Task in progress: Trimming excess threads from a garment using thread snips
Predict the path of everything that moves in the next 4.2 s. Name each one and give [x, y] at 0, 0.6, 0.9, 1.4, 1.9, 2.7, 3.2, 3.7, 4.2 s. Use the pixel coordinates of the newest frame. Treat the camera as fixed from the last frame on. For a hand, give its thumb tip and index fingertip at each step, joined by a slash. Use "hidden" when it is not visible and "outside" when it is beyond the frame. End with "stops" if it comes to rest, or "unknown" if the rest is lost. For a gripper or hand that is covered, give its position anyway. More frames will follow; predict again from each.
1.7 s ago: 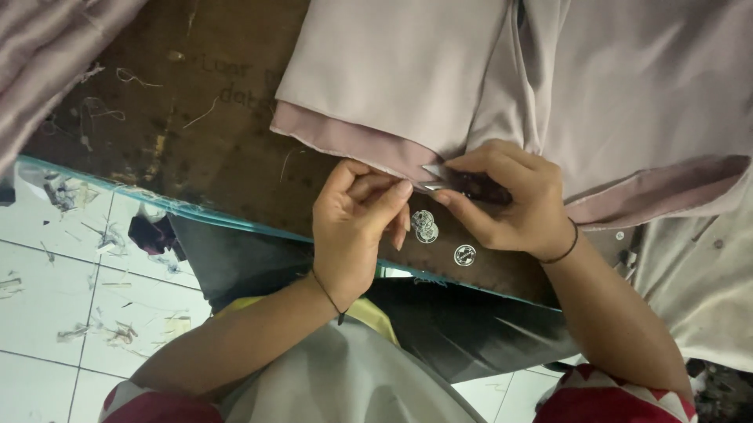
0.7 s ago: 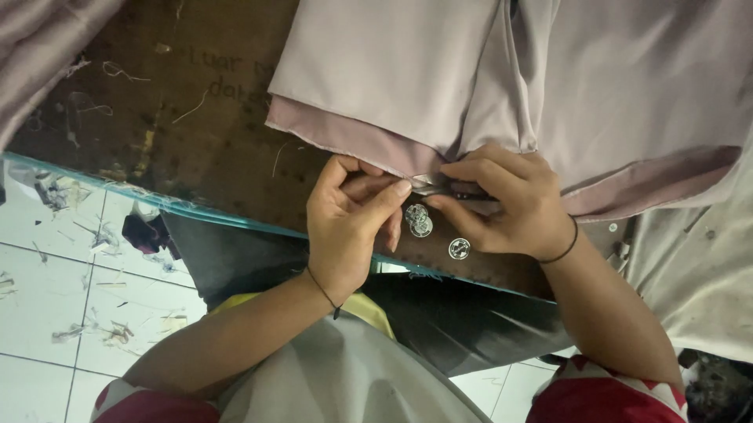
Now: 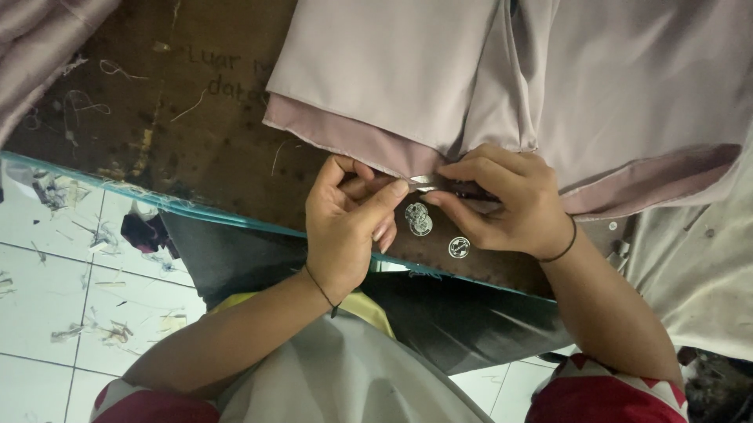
black thread snips: [455, 188] [455, 189] [456, 185] [473, 210] [493, 212] [455, 189] [460, 189] [481, 188] [473, 193]
pale pink satin garment: [498, 92] [497, 90] [499, 90] [498, 90] [502, 92] [498, 93] [500, 88] [507, 75] [497, 64]
left hand: [400, 186]/[371, 183] [401, 185]/[368, 188] [400, 185]/[368, 188] [403, 186]/[375, 179] [403, 184]/[372, 179] [403, 187]/[372, 181] [401, 186]/[369, 180] [343, 142]/[343, 135] [325, 160]/[337, 164]
right hand: [428, 196]/[443, 175] [427, 199]/[445, 172] [431, 192]/[446, 171] [461, 211]/[418, 182] [473, 199]/[441, 194] [431, 205]/[439, 175] [430, 199]/[441, 178] [451, 194]/[447, 182] [448, 201]/[446, 187]

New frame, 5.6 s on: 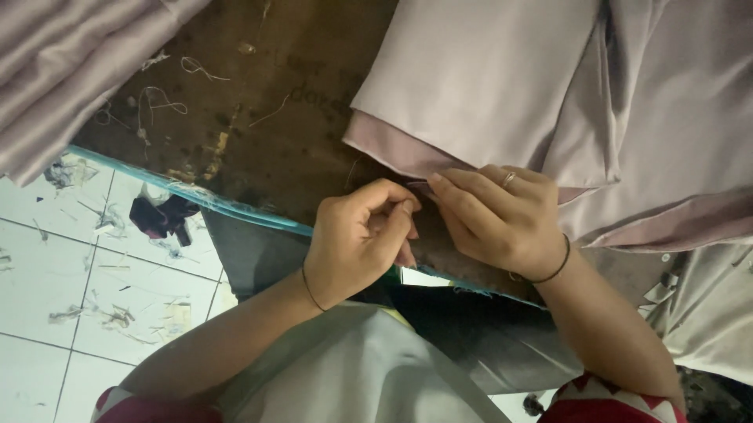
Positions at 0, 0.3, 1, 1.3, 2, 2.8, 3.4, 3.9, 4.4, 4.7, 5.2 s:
black thread snips: [424, 188] [461, 189] [419, 155] [408, 155] [372, 147] [511, 114] [730, 288] [722, 247] [631, 216] [633, 247] [643, 253]
pale pink satin garment: [576, 118] [572, 118] [568, 104] [551, 96] [548, 89] [584, 113] [543, 131] [574, 116] [581, 102] [564, 105] [563, 106]
left hand: [405, 205]/[421, 212] [307, 198]/[323, 211] [339, 138]/[341, 139] [319, 130]/[331, 136] [319, 137]/[331, 146] [364, 147]/[374, 130] [570, 216]/[584, 180] [587, 192]/[646, 175] [635, 177]/[640, 180] [611, 157]/[627, 174] [587, 200]/[583, 200]
right hand: [441, 188]/[431, 185] [441, 187]/[447, 161] [390, 164]/[394, 123] [384, 164]/[391, 124] [374, 151]/[378, 120] [487, 116]/[502, 93] [725, 259]/[702, 285] [713, 219]/[730, 206] [612, 191]/[607, 225] [604, 209]/[603, 217] [623, 211]/[616, 218]

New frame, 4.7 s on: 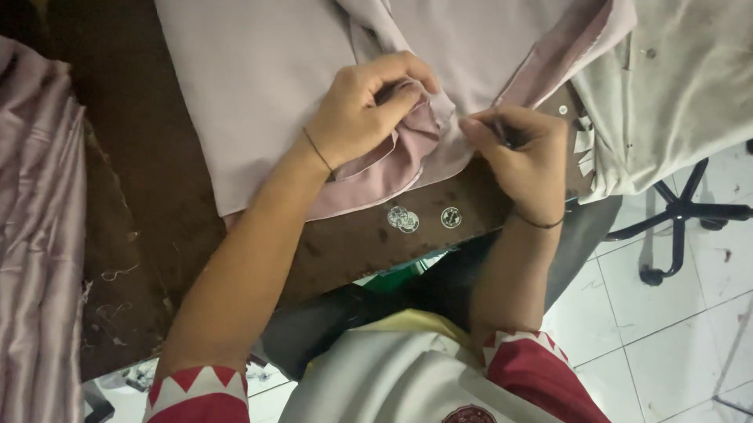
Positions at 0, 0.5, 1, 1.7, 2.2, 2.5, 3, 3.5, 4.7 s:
black thread snips: [508, 133] [516, 133] [474, 148] [465, 151] [465, 155] [466, 154] [468, 152] [502, 131] [587, 142]
pale pink satin garment: [371, 76] [371, 77] [376, 67] [375, 73] [375, 77] [378, 77] [380, 78] [383, 81] [404, 82]
left hand: [418, 92]/[437, 95] [442, 130]/[439, 133] [438, 103]/[434, 111] [443, 108]/[437, 118] [446, 122]/[443, 127] [443, 121]/[443, 127] [441, 119]/[439, 128] [427, 98]/[421, 108] [468, 165]/[462, 154]
right hand: [463, 123]/[468, 130] [473, 116]/[475, 124] [448, 150]/[453, 132] [434, 154]/[440, 135] [438, 157]/[441, 141] [438, 156]/[442, 141] [442, 157]/[447, 136] [487, 122]/[487, 102] [542, 129]/[582, 73]

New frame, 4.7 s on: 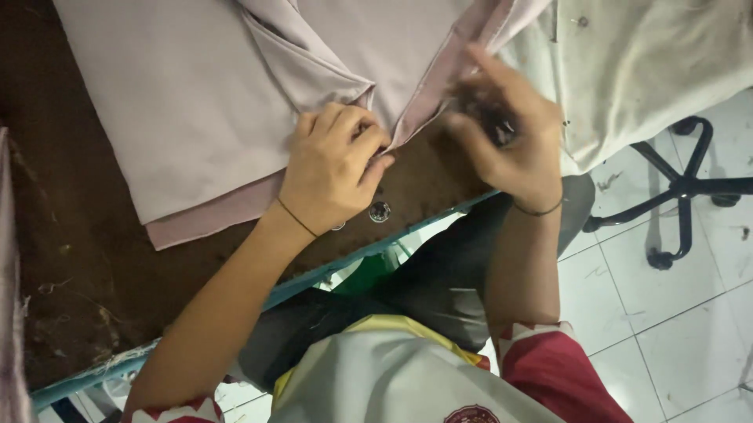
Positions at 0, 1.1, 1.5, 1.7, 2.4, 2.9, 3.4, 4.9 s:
black thread snips: [494, 122] [375, 82] [367, 86] [366, 87] [361, 91] [355, 95] [354, 95] [435, 49]
pale pink satin garment: [306, 76] [275, 59] [276, 62] [276, 64] [276, 69] [274, 72] [275, 74] [286, 54]
left hand: [389, 157]/[379, 146] [332, 106]/[329, 57] [334, 106]/[330, 56] [334, 106]/[334, 57] [334, 104]/[338, 61] [333, 98]/[341, 59] [331, 100]/[341, 56] [346, 124]/[343, 89]
right hand: [451, 113]/[472, 49] [386, 71]/[373, 61] [379, 80]/[365, 72] [376, 81]/[365, 73] [374, 79]/[364, 80] [376, 75]/[363, 87] [381, 75]/[361, 87] [392, 71]/[404, 72]

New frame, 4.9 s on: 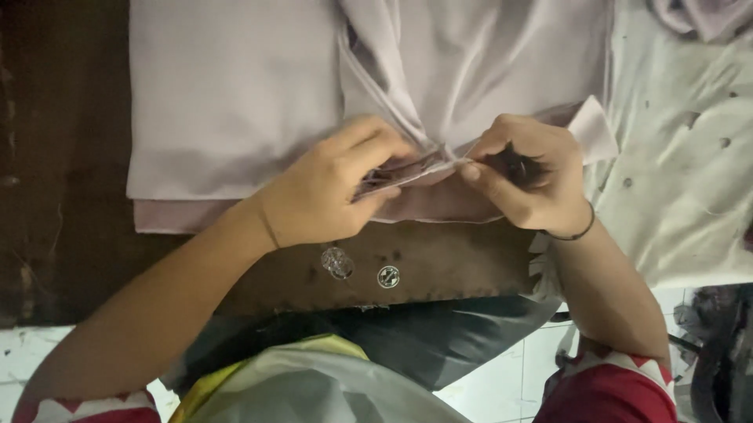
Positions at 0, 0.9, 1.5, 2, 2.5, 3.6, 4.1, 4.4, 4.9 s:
black thread snips: [515, 166] [502, 141] [452, 162] [447, 160] [440, 172] [428, 170] [428, 171] [499, 165] [528, 161]
left hand: [397, 189]/[414, 160] [380, 163]/[372, 165] [378, 163]/[379, 160] [383, 161]/[417, 106] [398, 167]/[422, 115] [400, 162]/[423, 119] [401, 163]/[424, 119] [398, 159]/[418, 117] [373, 170]/[367, 167]
right hand: [465, 162]/[475, 168] [468, 158]/[480, 86] [453, 160]/[460, 145] [448, 162]/[460, 147] [445, 169]/[447, 158] [466, 173]/[441, 166] [453, 171]/[443, 162] [442, 171]/[460, 124] [475, 148]/[487, 144]

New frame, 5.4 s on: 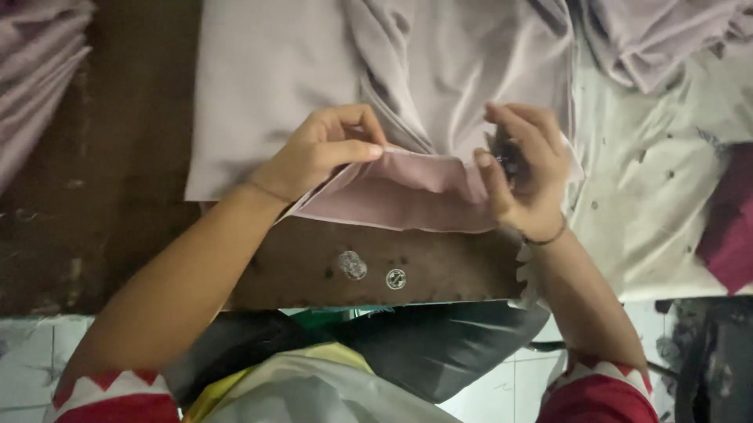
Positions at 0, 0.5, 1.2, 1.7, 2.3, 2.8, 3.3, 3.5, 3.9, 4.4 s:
black thread snips: [506, 155] [498, 134] [436, 163] [432, 164] [429, 162] [424, 159] [414, 160] [410, 161] [409, 162] [419, 160]
left hand: [382, 155]/[387, 146] [376, 144]/[406, 111] [380, 139]/[412, 103] [382, 143]/[413, 107] [383, 142]/[411, 103] [385, 150]/[413, 113] [392, 157]/[419, 116] [394, 156]/[420, 118] [394, 154]/[421, 117] [389, 154]/[414, 122]
right hand: [476, 154]/[490, 106] [470, 130]/[501, 94] [433, 168]/[438, 153] [437, 168]/[436, 152] [435, 164]/[435, 151] [436, 161]/[431, 156] [435, 166]/[426, 156] [431, 166]/[423, 157] [432, 164]/[422, 163] [441, 164]/[429, 157]

